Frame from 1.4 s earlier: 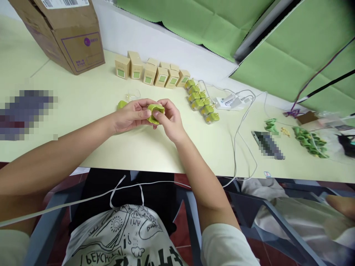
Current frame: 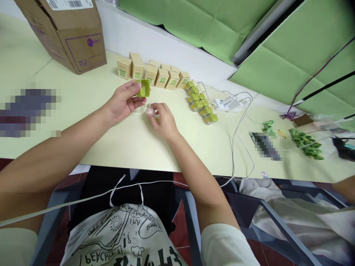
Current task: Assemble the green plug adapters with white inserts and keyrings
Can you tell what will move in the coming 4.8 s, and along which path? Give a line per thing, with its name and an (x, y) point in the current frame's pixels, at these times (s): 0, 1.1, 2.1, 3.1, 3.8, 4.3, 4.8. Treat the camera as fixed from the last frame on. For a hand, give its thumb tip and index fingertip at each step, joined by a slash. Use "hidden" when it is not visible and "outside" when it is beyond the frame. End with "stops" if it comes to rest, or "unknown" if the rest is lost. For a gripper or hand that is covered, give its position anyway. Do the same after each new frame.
green square plastic cap: (144, 88) (150, 101) stops
white rounded insert: (150, 112) (160, 102) (158, 104) (158, 104) (157, 106) (154, 107) (157, 105)
left hand: (145, 83)/(142, 86) (156, 103)/(152, 93) (156, 107)/(153, 95) (160, 108)/(153, 97) (158, 106)/(152, 99) stops
right hand: (148, 115)/(148, 108) (157, 103)/(158, 96) (157, 108)/(157, 100) (155, 109)/(154, 101) (153, 109)/(150, 100) (149, 110)/(147, 99) (150, 108)/(156, 93)

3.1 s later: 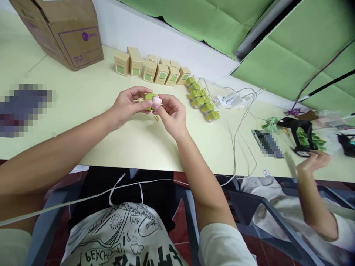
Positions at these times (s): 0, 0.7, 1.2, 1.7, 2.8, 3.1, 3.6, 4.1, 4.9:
left hand: (158, 106)/(151, 94) (156, 104)/(151, 96) (155, 102)/(151, 97) (156, 101)/(153, 96) (148, 95)/(155, 93) (148, 96)/(155, 92) (147, 94)/(155, 92) (149, 95)/(155, 93) (148, 100)/(155, 92)
right hand: (153, 106)/(152, 99) (151, 107)/(149, 97) (147, 108)/(145, 97) (148, 106)/(155, 90) (155, 103)/(156, 96) (158, 100)/(157, 97) (157, 102)/(157, 96) stops

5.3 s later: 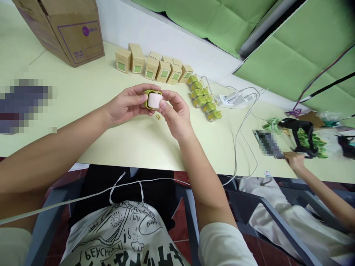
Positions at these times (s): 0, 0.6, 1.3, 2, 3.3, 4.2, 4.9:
green square plastic cap: (152, 99) (152, 102) (158, 104) (152, 99) (161, 105) (163, 110) (156, 112)
white rounded insert: (155, 100) (155, 102) (152, 104) (146, 98) (153, 101) stops
clear plastic cup base: hidden hidden hidden hidden (139, 101) (147, 114) (151, 118)
left hand: (152, 95)/(157, 92) (161, 112)/(162, 97) (158, 114)/(162, 98) (159, 106)/(155, 97) (144, 90)/(137, 81) (149, 124)/(156, 110) (152, 130)/(157, 112)
right hand: (158, 101)/(157, 94) (157, 99)/(157, 97) (156, 91)/(154, 102) (157, 96)/(160, 101) (163, 94)/(166, 97) (164, 95)/(168, 100) (156, 99)/(160, 101)

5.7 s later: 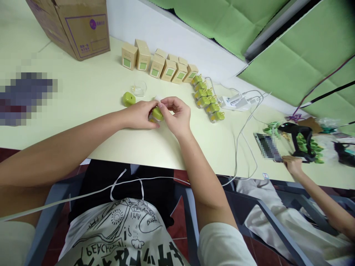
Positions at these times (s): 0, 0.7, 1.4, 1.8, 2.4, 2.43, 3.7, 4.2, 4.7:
green square plastic cap: (157, 114) (156, 112) (161, 106) (150, 81) (117, 73) stops
clear plastic cup base: (154, 118) (154, 116) (156, 110) (147, 87) (118, 79) stops
green square plastic cap: (129, 99) (129, 99) (129, 99) (129, 99) (129, 99) (129, 99) (151, 99) (153, 103) (154, 102)
small gold metal clip: (162, 115) (162, 115) (162, 115) (162, 115) (162, 115) (162, 115) (166, 103) (159, 105) (158, 106)
left hand: (156, 127)/(160, 112) (158, 122)/(161, 110) (160, 117)/(165, 97) (156, 92)/(150, 75) (150, 106)/(142, 70) (149, 106)/(142, 69) (152, 88)/(154, 95) (152, 90)/(157, 100) (157, 88)/(157, 96)
right hand: (158, 103)/(159, 104) (156, 103)/(158, 104) (162, 91)/(154, 107) (167, 89)/(158, 100) (164, 102)/(166, 101) (162, 105)/(164, 103) (159, 105)/(162, 101) (159, 103)/(159, 102) (154, 107)/(160, 105)

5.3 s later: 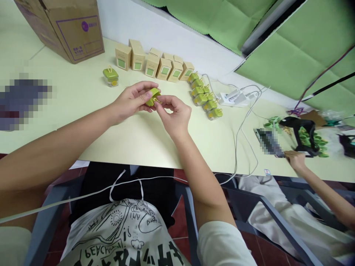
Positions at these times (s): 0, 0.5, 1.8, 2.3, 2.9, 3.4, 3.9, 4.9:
green square plastic cap: (153, 97) (155, 98) (152, 101) (151, 101) (152, 99) (154, 99) (153, 100) (154, 106)
left hand: (158, 93)/(157, 88) (159, 94)/(156, 89) (152, 101)/(154, 94) (151, 101)/(153, 94) (152, 100)/(153, 93) (153, 99)/(153, 92) (154, 100)/(154, 93) (155, 104)/(158, 95)
right hand: (152, 100)/(154, 101) (156, 103)/(152, 102) (156, 106)/(147, 105) (158, 105)/(147, 102) (159, 105)/(146, 103) (158, 106)/(146, 103) (157, 104)/(148, 101) (154, 106)/(150, 100)

